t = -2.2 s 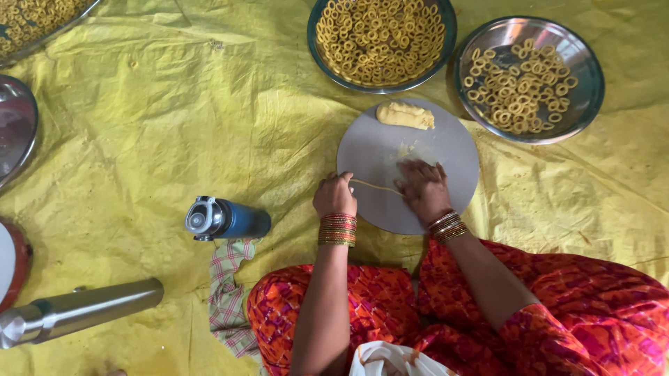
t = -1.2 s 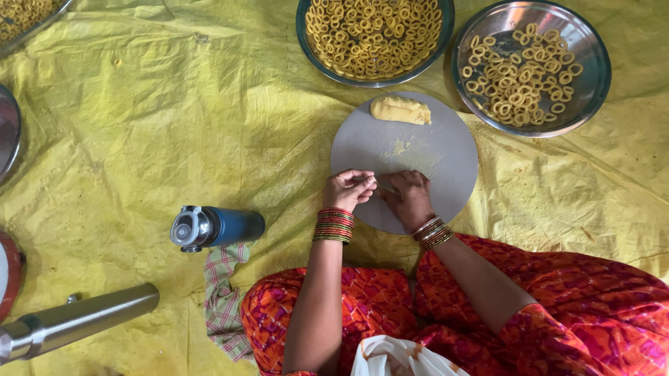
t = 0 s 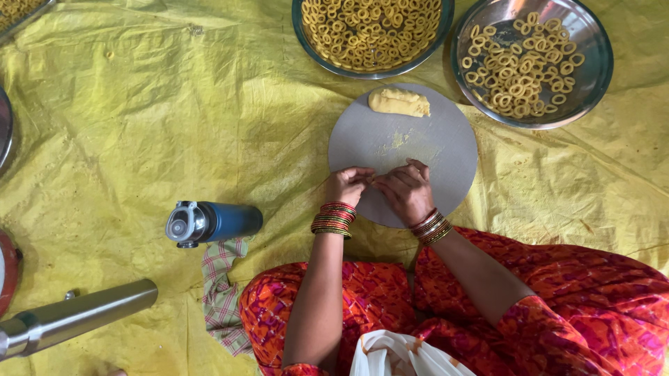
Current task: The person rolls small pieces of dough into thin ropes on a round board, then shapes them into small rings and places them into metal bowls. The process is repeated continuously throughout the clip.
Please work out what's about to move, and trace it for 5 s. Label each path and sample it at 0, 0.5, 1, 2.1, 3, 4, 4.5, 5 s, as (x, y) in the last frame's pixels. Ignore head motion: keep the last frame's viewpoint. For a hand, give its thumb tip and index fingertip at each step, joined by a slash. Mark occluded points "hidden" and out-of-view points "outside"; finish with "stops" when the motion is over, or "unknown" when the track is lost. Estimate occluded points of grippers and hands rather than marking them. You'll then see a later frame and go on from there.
thin yellow dough rope: (371, 181) (376, 176) (384, 173) (394, 185) (389, 185) (375, 177) stops
left hand: (368, 181)/(374, 171) (372, 179)/(373, 173) (374, 181)/(372, 173) (366, 170)/(365, 166) (381, 192)/(383, 184) (369, 174)/(373, 168) (374, 181)/(377, 174) (377, 181)/(379, 171)
right hand: (376, 186)/(379, 180) (385, 178)/(380, 174) (395, 173)/(393, 166) (470, 144)/(481, 107) (396, 179)/(391, 176) (384, 188)/(381, 179) stops

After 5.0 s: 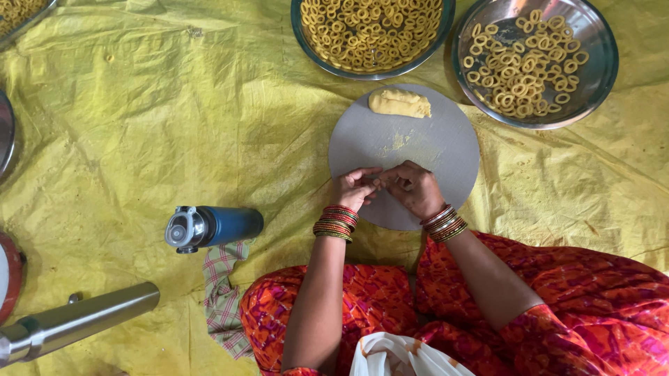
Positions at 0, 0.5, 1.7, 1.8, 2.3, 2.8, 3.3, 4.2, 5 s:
thin yellow dough rope: (379, 182) (405, 174) (406, 176) (406, 176) (402, 177) (389, 175) (391, 170) (387, 169) (393, 168)
left hand: (378, 182)/(380, 172) (376, 180)/(375, 171) (374, 171)/(374, 164) (375, 173)/(373, 165) (381, 181)/(380, 171) (379, 174)/(382, 176) (383, 179)/(385, 165) (376, 165)/(378, 160) (385, 174)/(386, 160)
right hand: (385, 185)/(383, 178) (400, 179)/(397, 170) (480, 124)/(476, 110) (493, 123)/(517, 99) (409, 181)/(406, 174) (406, 177)/(400, 172) (405, 171)/(399, 163) (401, 175)/(392, 169) (403, 171)/(399, 168)

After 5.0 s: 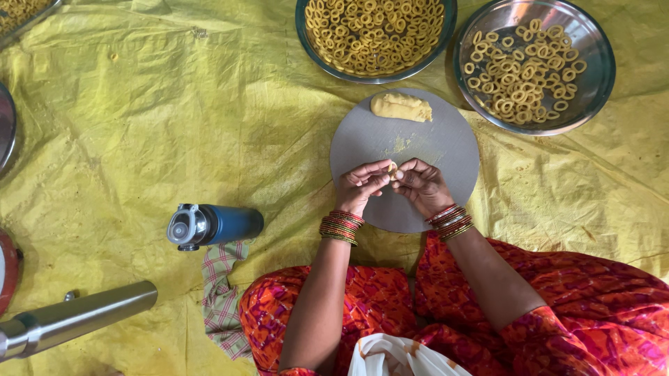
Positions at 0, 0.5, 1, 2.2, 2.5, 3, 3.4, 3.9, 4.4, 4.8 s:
left hand: (385, 176)/(387, 163) (385, 173)/(386, 163) (387, 178)/(386, 167) (368, 158)/(363, 147) (367, 154)/(363, 144) (364, 154)/(361, 143) (363, 154)/(361, 144) (367, 152)/(367, 143) stops
right hand: (404, 174)/(400, 171) (402, 175)/(400, 171) (404, 173)/(394, 165) (389, 208)/(405, 179) (384, 174)/(413, 138) (385, 174)/(420, 143) (388, 175)/(424, 142) (386, 175)/(418, 139) (385, 172)/(415, 137) (388, 180)/(420, 148)

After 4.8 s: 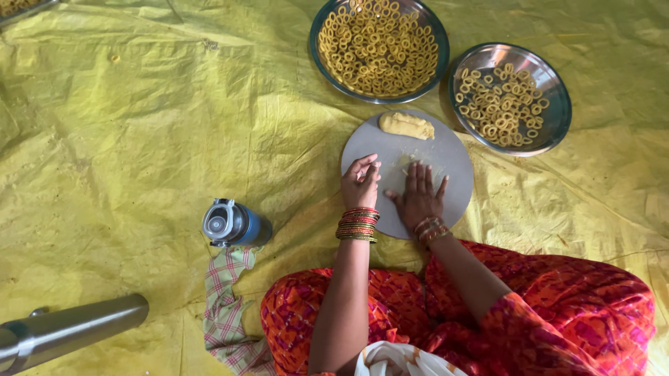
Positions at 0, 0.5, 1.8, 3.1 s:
left hand: (377, 164)/(375, 157) (384, 170)/(383, 162) (386, 225)/(370, 186) (379, 203)/(369, 184)
right hand: (389, 191)/(414, 165) (414, 234)/(427, 224) (411, 193)/(416, 187) (396, 135)/(400, 107)

